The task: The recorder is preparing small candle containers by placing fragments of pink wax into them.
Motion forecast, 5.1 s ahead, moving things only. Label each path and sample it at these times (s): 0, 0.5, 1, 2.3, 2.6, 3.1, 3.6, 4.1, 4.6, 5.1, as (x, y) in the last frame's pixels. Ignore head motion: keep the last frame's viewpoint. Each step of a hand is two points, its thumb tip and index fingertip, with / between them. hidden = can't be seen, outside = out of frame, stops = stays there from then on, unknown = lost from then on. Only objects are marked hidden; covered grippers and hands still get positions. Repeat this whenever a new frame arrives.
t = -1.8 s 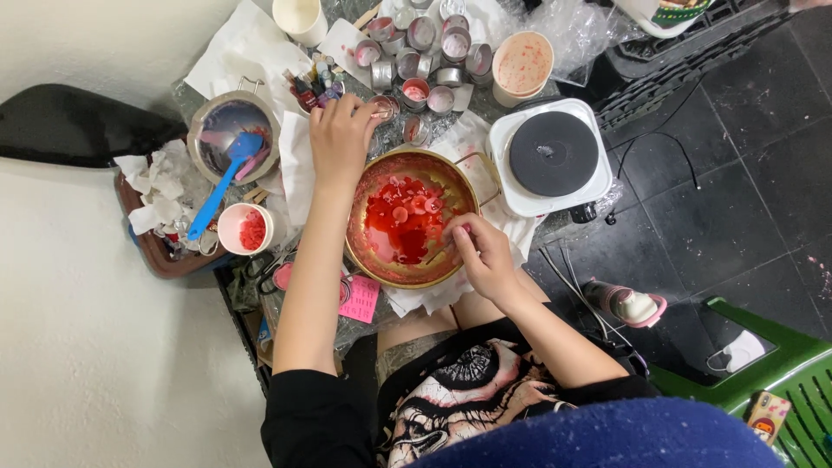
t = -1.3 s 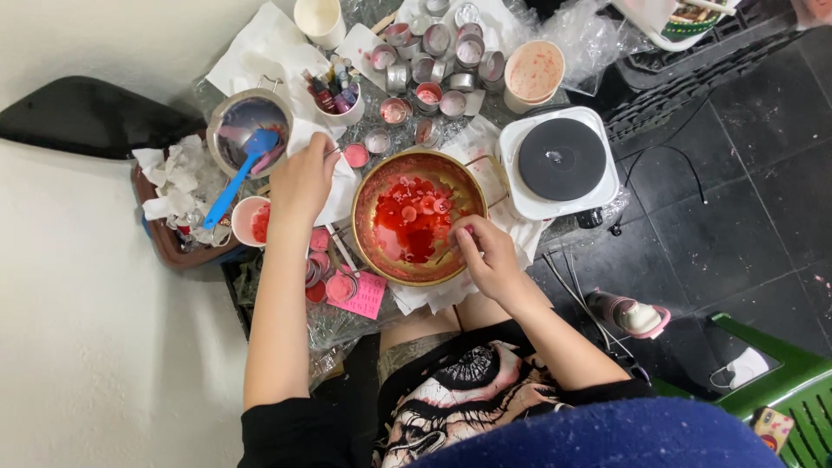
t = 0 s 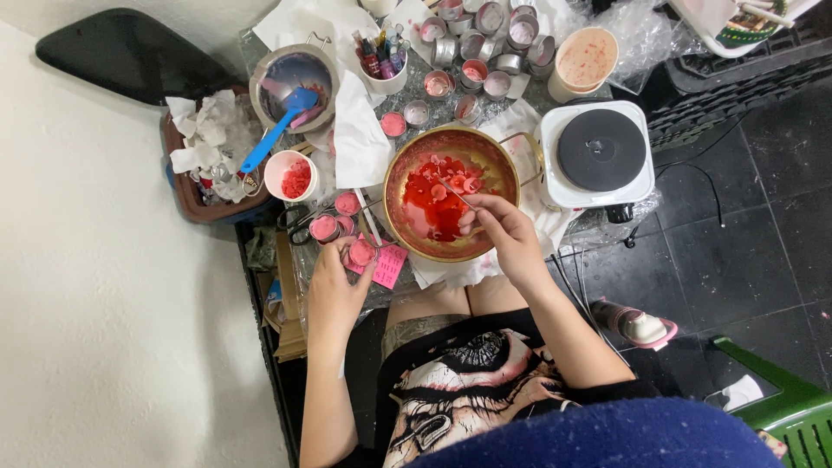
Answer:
small metal tealight tin with pink wax: (360, 252) (363, 238) (410, 224) (430, 210) (430, 209) (439, 198) (435, 193) stops
thin metal pick: (458, 196) (467, 196) (456, 206) hidden hidden (504, 215) (517, 221) (503, 204) (485, 201) (480, 201)
metal tweezers: hidden (325, 255) (404, 246) (397, 214) (398, 213) (422, 208) (419, 203) (420, 205) (415, 208) (408, 211)
left hand: (374, 261)/(346, 239) (358, 248)/(336, 250) (388, 223)/(409, 212) (422, 219)/(418, 202) (424, 218)/(417, 205) (450, 213)/(434, 189) (446, 203)/(426, 186) (448, 204)/(428, 186) (446, 205)/(427, 187) (440, 207)/(421, 206)
right hand: (480, 212)/(466, 201) (482, 208)/(473, 215) (469, 218)/(464, 233) (476, 221)/(460, 195) (482, 219)/(464, 190) (518, 223)/(518, 220) (533, 227)/(531, 224) (507, 220)/(495, 214) (487, 213)/(484, 213) (485, 211)/(484, 205)

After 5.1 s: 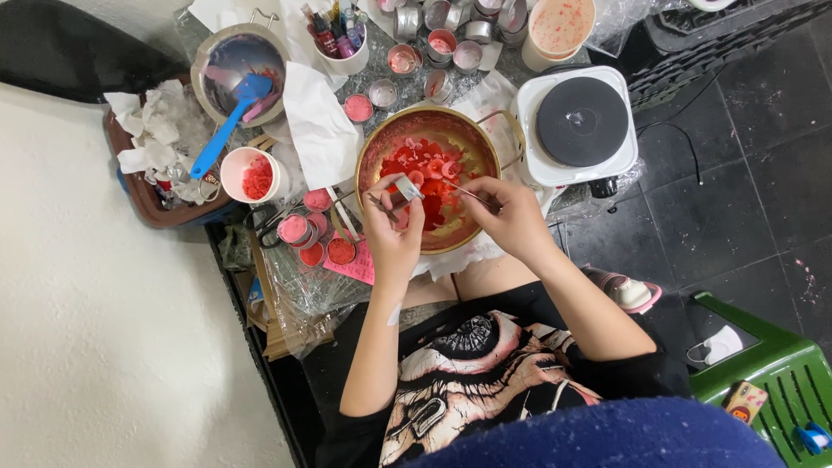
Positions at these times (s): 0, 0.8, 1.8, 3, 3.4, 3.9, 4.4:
small metal tealight tin with pink wax: (407, 190) (404, 189) (420, 210) (421, 204) (413, 209) (425, 218) (426, 224)
thin metal pick: (459, 190) hidden (428, 230) hidden hidden (447, 226) (445, 223)
metal tweezers: (382, 207) (381, 207) (390, 207) (388, 211) (378, 209) (383, 226) (381, 225)
left hand: (417, 200)/(397, 200) (415, 201)/(396, 195) (395, 209)/(412, 201) (408, 215)/(410, 204) (404, 218)/(395, 211) (437, 235)/(395, 223) (436, 241)/(396, 229)
right hand: (465, 200)/(463, 194) (482, 220)/(460, 176) (448, 234)/(434, 221) (476, 223)/(448, 196) (483, 226)/(451, 187) (463, 235)/(457, 221) (468, 224)/(456, 215)

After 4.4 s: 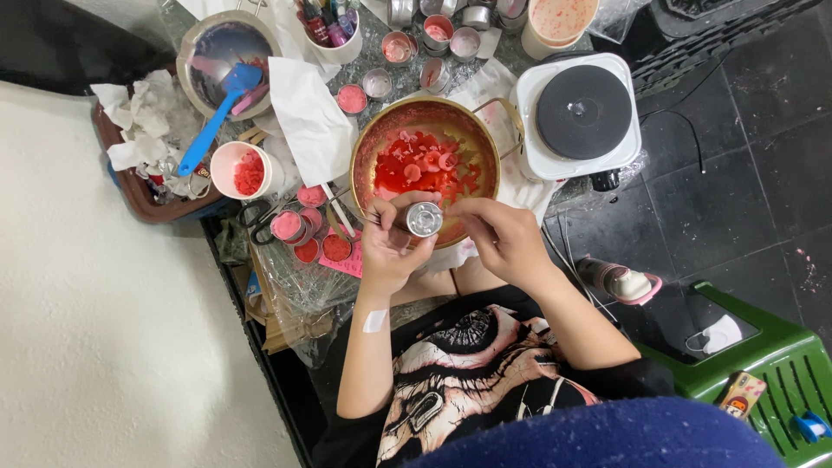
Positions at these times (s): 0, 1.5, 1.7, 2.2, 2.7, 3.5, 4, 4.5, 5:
small metal tealight tin with pink wax: (424, 218) (432, 215) (429, 213) (431, 212) (435, 211) (446, 197) (360, 126) (351, 121) (345, 136)
thin metal pick: (443, 217) hidden hidden hidden hidden (456, 171) (370, 117) (351, 101) hidden
metal tweezers: (377, 220) (386, 237) (380, 236) (378, 241) (377, 239) (327, 161) (302, 123) (293, 148) (288, 147)
left hand: (434, 235)/(392, 224) (437, 229)/(397, 235) (437, 232)/(395, 232) (439, 230)/(394, 232) (441, 230)/(393, 233) (384, 188)/(339, 148) (325, 146)/(298, 137) (324, 135)/(318, 118) (317, 133)/(308, 155)
right hand: (467, 219)/(455, 209) (453, 228)/(457, 218) (454, 225)/(453, 215) (451, 223)/(453, 213) (457, 210)/(457, 205) (453, 205)/(444, 167) (356, 137)/(353, 109) (336, 132)/(337, 103) (340, 159)/(331, 123)

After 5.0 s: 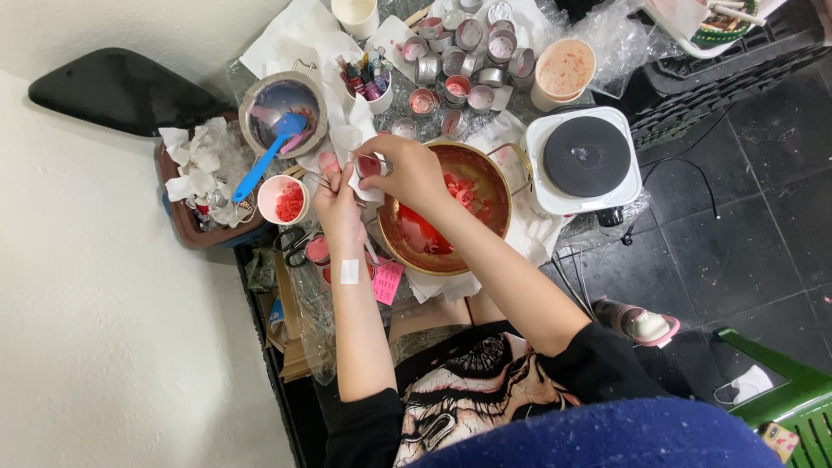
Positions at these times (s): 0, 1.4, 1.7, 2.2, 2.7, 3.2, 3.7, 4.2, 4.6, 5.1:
small metal tealight tin with pink wax: (369, 166) (584, 134) (609, 133) (519, 160) (413, 220) (356, 227) (350, 224) (417, 201) (415, 211) (434, 215)
white paper tissue: (351, 149) (375, 152) (375, 152) (375, 152) (375, 152) (363, 170) (354, 169) (438, 144) (454, 169) (619, 122)
metal tweezers: (320, 178) (316, 184) (298, 217) (359, 140) (393, 243) (399, 240) (405, 238) (412, 235) (409, 241) (425, 247)
left hand: (345, 166)/(337, 185) (340, 168)/(319, 153) (319, 199)/(311, 208) (384, 151)/(362, 150) (394, 217)/(413, 215) (354, 236)/(350, 217) (354, 234)/(350, 216) (397, 214)/(416, 188) (398, 222)/(414, 194) (416, 224)/(434, 204)
right hand: (364, 186)/(358, 155) (564, 149)/(587, 118) (592, 142)/(618, 113) (512, 176)/(528, 145) (413, 238)/(411, 201) (388, 154)/(405, 133) (392, 138)/(403, 126) (452, 181)/(448, 170) (449, 202)/(449, 183) (610, 148)/(623, 128)

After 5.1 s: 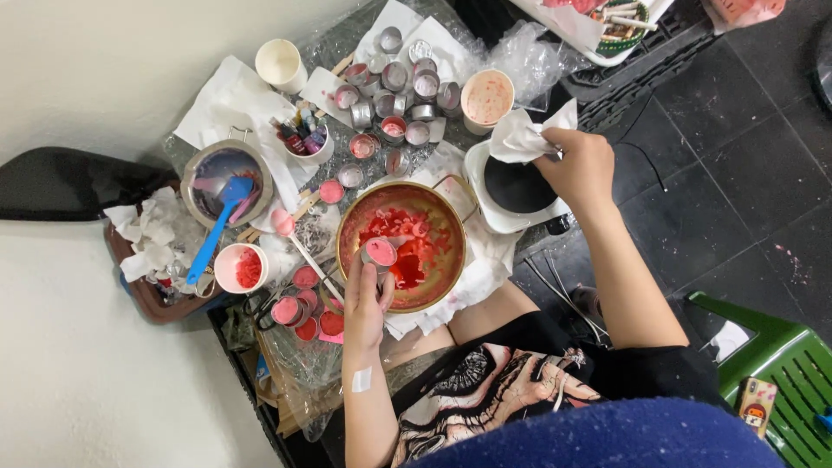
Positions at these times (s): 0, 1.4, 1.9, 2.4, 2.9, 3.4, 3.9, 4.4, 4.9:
small metal tealight tin with pink wax: (380, 251) (392, 248) (425, 221) (508, 168) (522, 163) (535, 158) stops
small metal tealight tin with pink wax: (286, 309) (286, 309) (286, 309) (286, 309) (286, 309) (286, 309) (292, 311) (337, 282) (381, 253)
white paper tissue: (526, 137) (518, 162) (511, 172) (625, 132) (543, 146) (293, 208) (299, 233) (305, 218) (305, 218)
thin metal pick: (555, 151) hidden hidden hidden hidden hidden hidden (391, 244) (401, 244)
metal tweezers: (381, 281) (378, 264) (399, 240) (412, 224) (425, 208) (243, 320) hidden hidden hidden
left hand: (366, 261)/(382, 237) (399, 257)/(381, 227) (438, 234)/(415, 210) (519, 184)/(502, 156) (460, 188)/(444, 167) (256, 319)/(257, 308) (313, 313)/(276, 304) (338, 293)/(319, 298) (363, 249)/(382, 242)
right hand: (538, 152)/(545, 131) (531, 182)/(524, 170) (522, 187)/(512, 176) (624, 161)/(622, 157) (550, 167)/(541, 162) (314, 222)/(319, 209) (319, 232)/(310, 202) (400, 253)/(391, 242) (420, 249)/(413, 239)

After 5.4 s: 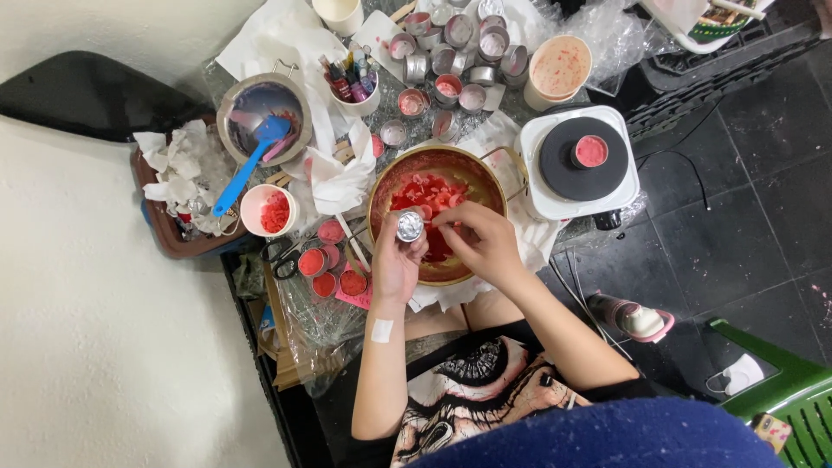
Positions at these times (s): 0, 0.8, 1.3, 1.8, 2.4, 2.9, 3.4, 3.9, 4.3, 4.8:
small metal tealight tin with pink wax: (410, 226) (414, 228) (411, 228) (412, 227) (409, 224) (412, 228) (418, 228) (424, 221) (428, 221) (414, 233)
left hand: (386, 215)/(411, 216) (396, 224)/(409, 218) (392, 224)/(406, 215) (393, 224)/(404, 213) (416, 235)/(401, 224) (403, 232)/(402, 224) (400, 232)/(404, 225) (410, 228)/(411, 227) (414, 230)/(412, 228) (402, 241)/(397, 234)
right hand: (445, 231)/(441, 222) (449, 225)/(441, 210) (447, 227)/(442, 216) (446, 239)/(442, 230) (449, 237)/(447, 231) (451, 239)/(447, 231) (452, 233)/(450, 225) (448, 238)/(444, 232) (450, 232)/(448, 226) (458, 222)/(437, 195)

